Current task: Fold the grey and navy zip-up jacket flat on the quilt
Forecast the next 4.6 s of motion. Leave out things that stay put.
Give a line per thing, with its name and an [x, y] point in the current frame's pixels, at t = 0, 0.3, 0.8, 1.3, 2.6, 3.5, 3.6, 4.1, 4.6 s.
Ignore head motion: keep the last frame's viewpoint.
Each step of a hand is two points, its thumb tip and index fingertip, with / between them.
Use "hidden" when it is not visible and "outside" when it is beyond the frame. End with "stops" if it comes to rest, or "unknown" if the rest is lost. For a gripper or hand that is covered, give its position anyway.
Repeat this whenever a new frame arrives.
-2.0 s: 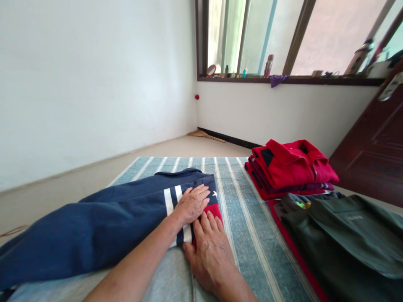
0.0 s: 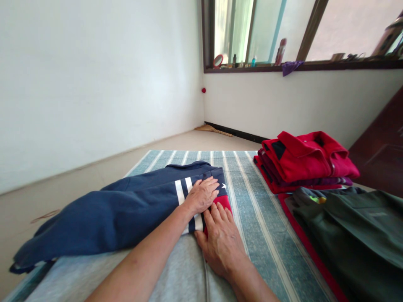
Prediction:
left hand: [217, 191]/[220, 186] [216, 191]/[221, 186] [217, 191]/[221, 186] [217, 191]/[220, 186] [216, 191]/[220, 186] [169, 254]/[174, 226] [162, 261]/[166, 229] [154, 284]/[163, 246] outside/[146, 267]
right hand: [199, 231]/[203, 206] [200, 231]/[203, 206] [200, 232]/[203, 209] [200, 232]/[204, 208] [199, 232]/[203, 209] [198, 233]/[203, 214] stops

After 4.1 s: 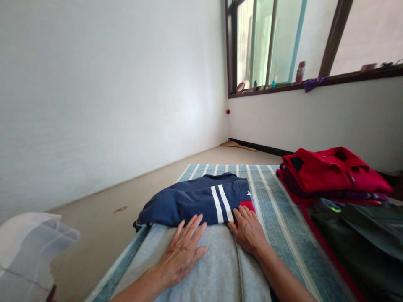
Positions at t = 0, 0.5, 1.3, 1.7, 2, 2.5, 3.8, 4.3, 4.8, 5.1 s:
left hand: [204, 248]/[207, 226] [193, 265]/[198, 238] [198, 267]/[198, 240] [200, 268]/[201, 240] [201, 267]/[200, 240] outside/[196, 264] [203, 280]/[198, 247] [203, 279]/[199, 246] [206, 281]/[201, 247] outside
right hand: [230, 223]/[233, 212] [230, 223]/[234, 211] [231, 221]/[235, 211] [219, 300]/[222, 265] outside/[224, 294] outside/[223, 296] outside/[223, 294] outside/[223, 292] outside/[223, 295] outside/[237, 299]

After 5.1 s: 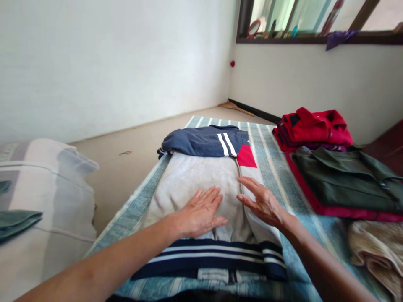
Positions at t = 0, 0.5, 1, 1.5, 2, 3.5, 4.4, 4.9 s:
grey and navy zip-up jacket: [207, 191] [207, 191] [207, 191] [207, 191] [207, 191] [200, 179] [199, 177] [198, 166]
left hand: [226, 220]/[224, 197] [222, 232]/[221, 207] [223, 231]/[222, 207] [220, 232]/[220, 208] [216, 232]/[220, 207] [154, 150]/[157, 149] [159, 138]/[155, 137] [197, 108]/[194, 102]
right hand: [238, 197]/[235, 181] [255, 249]/[245, 228] [244, 249]/[238, 226] [240, 243]/[239, 218] [233, 249]/[232, 219] [224, 167]/[225, 157] [219, 166]/[223, 157] [220, 162]/[221, 157]

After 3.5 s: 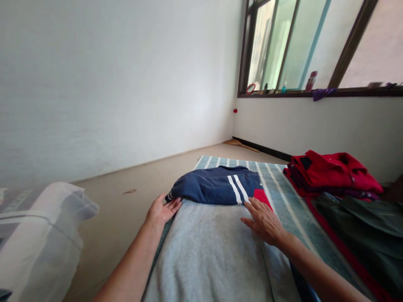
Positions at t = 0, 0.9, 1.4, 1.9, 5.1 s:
grey and navy zip-up jacket: [214, 231] [214, 227] [220, 220] [225, 218] [220, 219]
left hand: [168, 195]/[171, 194] [176, 182]/[172, 182] [218, 160]/[215, 153] [236, 180]/[230, 174] [249, 232]/[242, 209]
right hand: [243, 218]/[244, 204] [237, 215]/[240, 203] [238, 210]/[238, 203] [252, 182]/[249, 188] [242, 169]/[242, 170]

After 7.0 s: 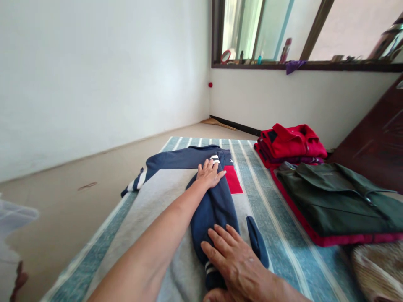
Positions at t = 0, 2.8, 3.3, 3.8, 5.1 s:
grey and navy zip-up jacket: [188, 211] [185, 198] [187, 197] [195, 195] [188, 248]
left hand: [224, 172]/[218, 164] [219, 151]/[218, 148] [222, 156]/[222, 157] [232, 162]/[224, 156] [219, 215]/[218, 201]

